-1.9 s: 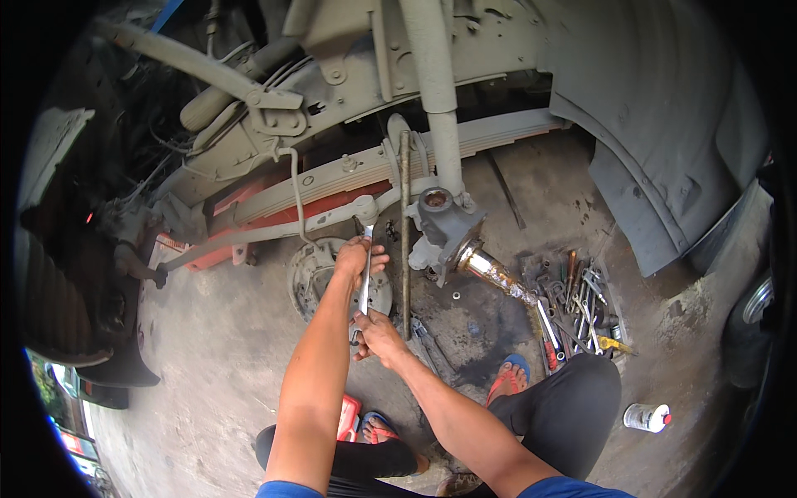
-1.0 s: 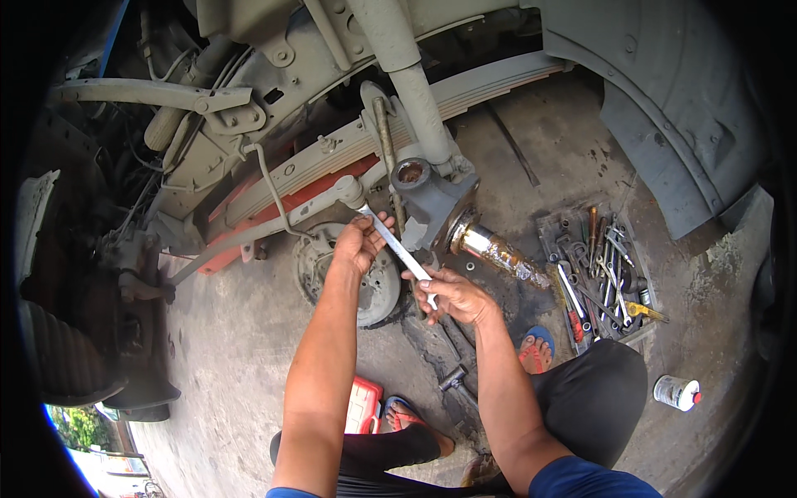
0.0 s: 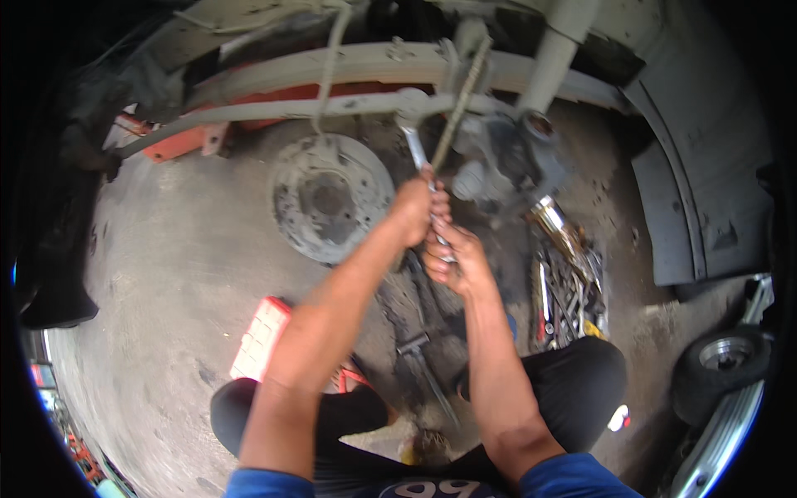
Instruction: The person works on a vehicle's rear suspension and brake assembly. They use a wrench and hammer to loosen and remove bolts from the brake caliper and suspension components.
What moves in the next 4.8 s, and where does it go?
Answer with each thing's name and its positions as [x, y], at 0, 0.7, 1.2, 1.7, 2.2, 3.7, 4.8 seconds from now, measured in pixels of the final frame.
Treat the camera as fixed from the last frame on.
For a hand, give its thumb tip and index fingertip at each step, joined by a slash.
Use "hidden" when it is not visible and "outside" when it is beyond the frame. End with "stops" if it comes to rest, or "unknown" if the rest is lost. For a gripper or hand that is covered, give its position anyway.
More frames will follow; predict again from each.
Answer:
large silver combination wrench: [428, 189] [436, 189] [352, 173] [338, 178] [345, 188] [416, 332] [430, 294]
left hand: [422, 165]/[435, 187] [429, 158]/[450, 181] [343, 166]/[339, 166] [351, 257]/[345, 225] [347, 250]/[341, 229] [374, 167]/[385, 167] [405, 119]/[426, 133]
right hand: [440, 219]/[435, 240] [442, 210]/[440, 232] [325, 181]/[319, 183] [374, 136]/[374, 133] [368, 145]/[373, 142] [417, 295]/[418, 295] [419, 305]/[429, 299]

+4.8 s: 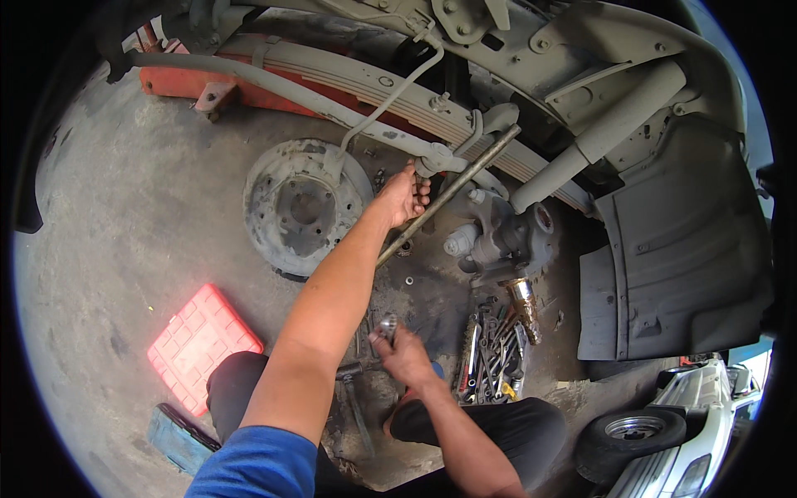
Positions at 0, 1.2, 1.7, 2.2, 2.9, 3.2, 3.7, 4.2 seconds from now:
large silver combination wrench: [386, 329] [461, 382] [462, 386] [469, 314] [412, 238] [417, 240] [422, 253] [367, 210]
left hand: [411, 163]/[425, 183] [408, 156]/[419, 179] [408, 161]/[421, 182] [408, 160]/[423, 179] [408, 168]/[424, 178] [408, 173]/[422, 185] [409, 176]/[420, 185] [395, 180]/[419, 178]
right hand: [375, 337]/[382, 332] [451, 385]/[437, 356] [449, 385]/[434, 360] [457, 394]/[440, 393] [409, 288]/[378, 272] [404, 289]/[375, 272] [427, 283]/[433, 262] [325, 255]/[340, 229]

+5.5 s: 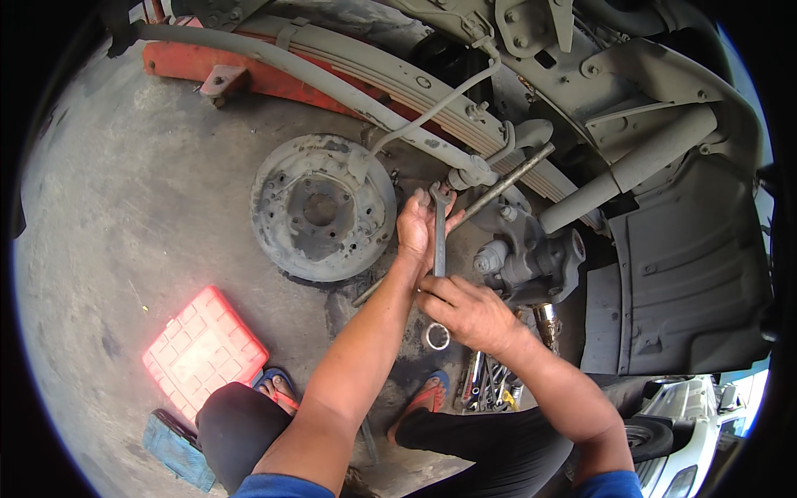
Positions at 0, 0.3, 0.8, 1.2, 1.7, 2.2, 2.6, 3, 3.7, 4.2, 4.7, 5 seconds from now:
large silver combination wrench: [440, 261] [461, 264] [373, 199] [374, 176] [373, 199] [455, 379] [489, 380] [478, 381] [469, 392] stops
left hand: [417, 186]/[446, 183] [423, 179]/[457, 176] [404, 181]/[449, 177] [408, 179]/[449, 181] [411, 180]/[445, 178] [447, 177]/[454, 183] [437, 172]/[452, 183] [432, 166]/[454, 179] [443, 170]/[458, 186] [443, 165]/[453, 191] [442, 177]/[449, 182] [443, 169]/[456, 191]
right hand: [441, 316]/[430, 303] [469, 326]/[453, 308] [366, 212]/[356, 198] [364, 182]/[357, 170] [380, 207]/[370, 196] [436, 329]/[425, 295] [471, 382]/[467, 365] [481, 389]/[467, 367] [471, 392]/[456, 370] [468, 394]/[454, 370] stops

